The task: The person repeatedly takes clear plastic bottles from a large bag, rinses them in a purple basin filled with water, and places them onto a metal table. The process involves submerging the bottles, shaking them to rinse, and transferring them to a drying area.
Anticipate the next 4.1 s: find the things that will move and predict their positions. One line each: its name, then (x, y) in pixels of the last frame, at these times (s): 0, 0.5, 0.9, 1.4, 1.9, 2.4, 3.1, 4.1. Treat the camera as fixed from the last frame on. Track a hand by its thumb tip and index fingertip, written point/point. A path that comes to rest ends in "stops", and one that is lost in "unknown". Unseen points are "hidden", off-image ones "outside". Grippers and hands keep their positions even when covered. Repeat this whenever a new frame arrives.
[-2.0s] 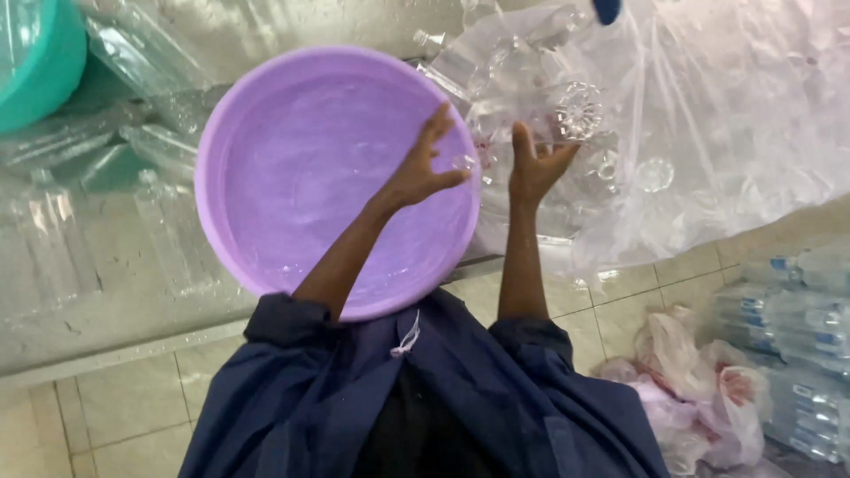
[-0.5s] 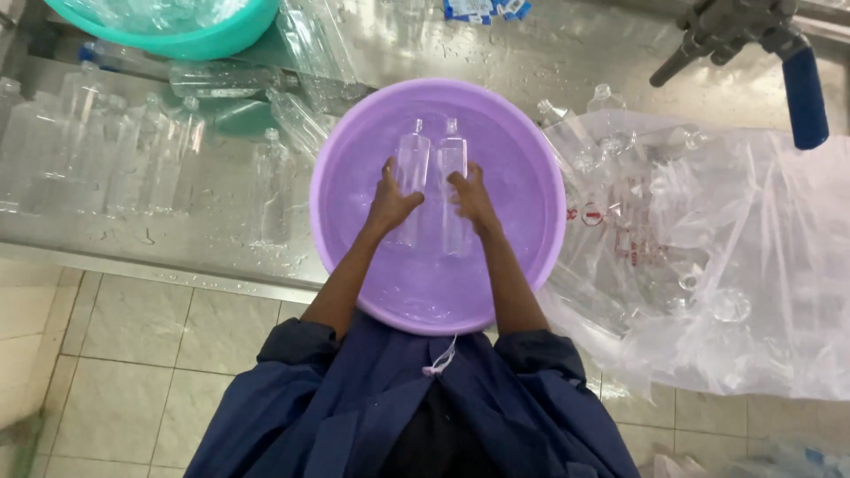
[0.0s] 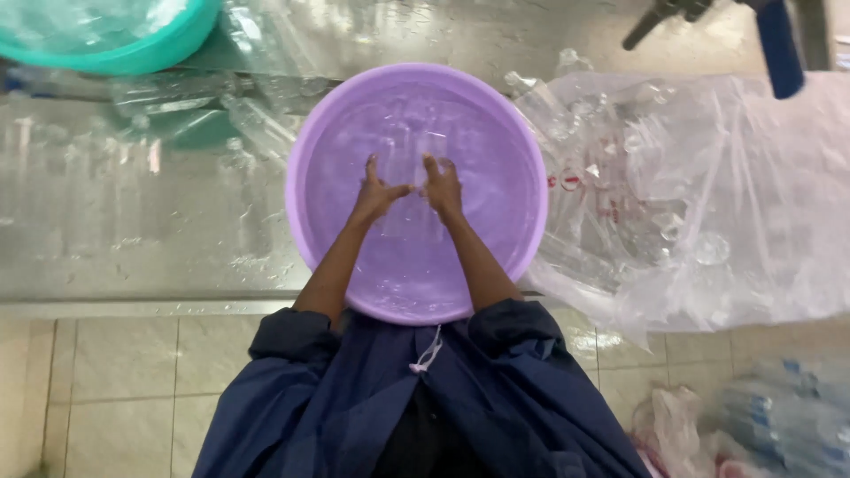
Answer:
clear plastic bottle: (394, 179) (400, 186) (401, 186) (396, 115) (410, 120) (392, 98) (385, 151) (388, 176)
clear plastic bottle: (433, 175) (438, 189) (438, 188) (449, 124) (451, 126) (450, 102) (425, 167) (453, 184)
left hand: (416, 186)/(373, 153) (415, 191)/(372, 157) (417, 194)/(379, 159) (413, 164)/(375, 123) (414, 164)/(379, 122) (410, 151)/(362, 108) (392, 198)/(360, 158) (360, 157)/(413, 180)
right hand: (426, 155)/(438, 160) (425, 156)/(449, 163) (431, 163)/(447, 167) (446, 150)/(463, 115) (439, 157)/(461, 124) (441, 137)/(475, 97) (406, 174)/(442, 145) (481, 150)/(434, 153)

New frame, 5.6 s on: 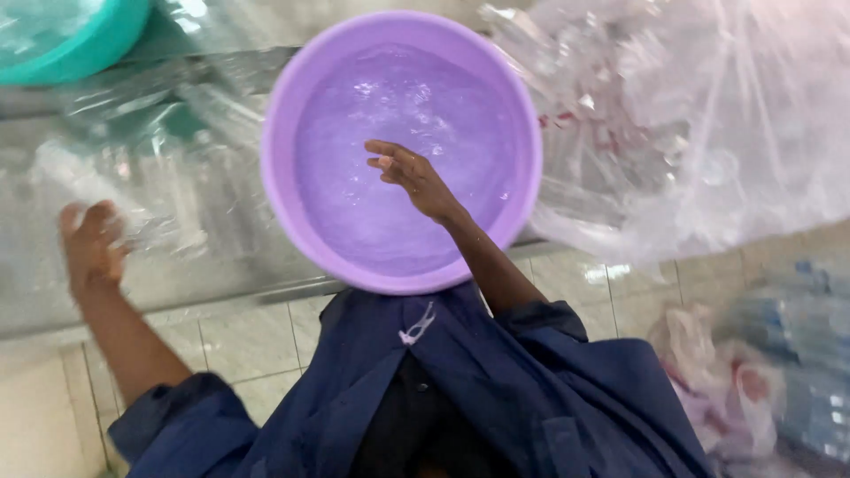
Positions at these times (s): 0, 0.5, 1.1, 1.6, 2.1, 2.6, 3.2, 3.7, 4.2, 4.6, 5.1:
clear plastic bottle: (86, 189) (109, 253) stops
clear plastic bottle: hidden hidden (519, 93) (375, 174) (371, 170) (374, 133) (371, 143) (374, 143) (380, 150) (386, 56) (372, 69)
clear plastic bottle: hidden hidden (552, 33) (517, 64) (412, 110) (408, 133) (405, 144) (406, 150) (409, 147) (409, 63) (428, 64)
left hand: (92, 205)/(73, 204) (437, 146)/(436, 119) (456, 125)/(435, 82) (322, 170)/(330, 157) (360, 137)/(351, 138) (386, 119)/(341, 110) (379, 129)/(332, 116) (382, 133)/(337, 118) (386, 132)/(341, 118) (391, 104)/(346, 57) (385, 105)/(319, 63)
right hand: (384, 160)/(368, 145) (548, 199)/(570, 162) (578, 72)/(586, 50) (519, 98)/(557, 51) (446, 125)/(447, 107) (393, 124)/(419, 111) (385, 132)/(410, 122) (389, 131)/(413, 119) (392, 134)/(420, 110) (428, 96)/(444, 38) (419, 97)/(451, 37)

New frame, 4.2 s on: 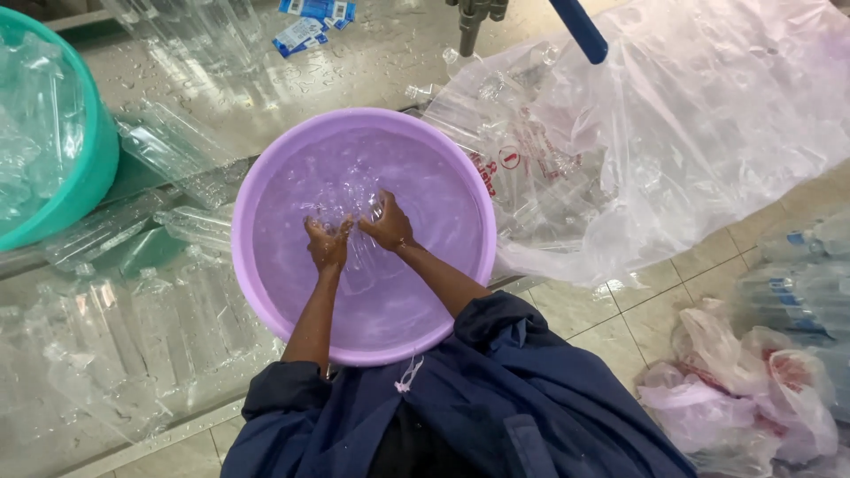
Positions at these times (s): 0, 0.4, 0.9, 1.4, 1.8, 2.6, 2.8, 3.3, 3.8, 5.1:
clear plastic bottle: (343, 236) (297, 167) (306, 174) (326, 218) (340, 234) (319, 247) (275, 299) (187, 363) (96, 428) (96, 428)
clear plastic bottle: (376, 223) (352, 160) (367, 159) (366, 202) (381, 217) (370, 221) (306, 267) (52, 273) stops
left hand: (351, 215)/(309, 212) (339, 199)/(295, 169) (335, 201)/(273, 178) (325, 204)/(294, 190) (269, 220)/(327, 200) (233, 240)/(297, 218) (188, 281)/(250, 260) (81, 304)/(80, 308) (490, 229)/(488, 208) (341, 204)/(290, 203)
right hand: (354, 217)/(377, 190) (368, 188)/(375, 135) (360, 190)/(378, 135) (369, 185)/(360, 180) (375, 184)/(344, 200) (362, 183)/(336, 205) (296, 239)/(285, 221) (314, 221)/(293, 212) (545, 218)/(533, 185) (350, 196)/(375, 171)

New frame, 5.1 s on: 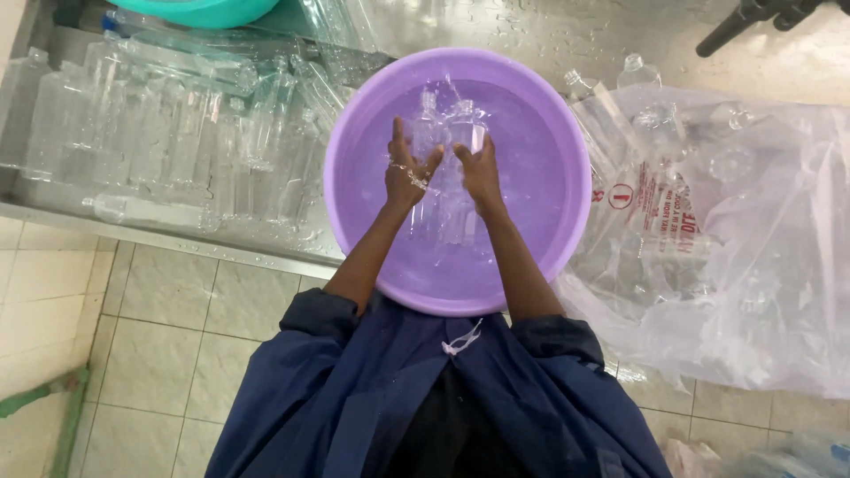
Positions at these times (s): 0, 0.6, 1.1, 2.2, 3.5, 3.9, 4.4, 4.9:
clear plastic bottle: (425, 162) (428, 187) (428, 193) (428, 189) (440, 137) (388, 146) (272, 131) (258, 131)
clear plastic bottle: (464, 173) (464, 191) (464, 196) (466, 192) (492, 135) (426, 153) (326, 126) (302, 117)
left hand: (441, 145)/(397, 118) (450, 163)/(420, 132) (452, 169)/(420, 137) (451, 165)/(421, 132) (452, 157)/(417, 96) (388, 101)/(379, 82) (234, 120)/(245, 91) (222, 105)/(259, 112)
right hand: (453, 142)/(486, 133) (458, 156)/(493, 153) (461, 161)/(492, 160) (463, 161)/(497, 157) (478, 137)/(527, 113) (424, 110)/(439, 100) (325, 88)/(316, 108) (305, 93)/(275, 119)

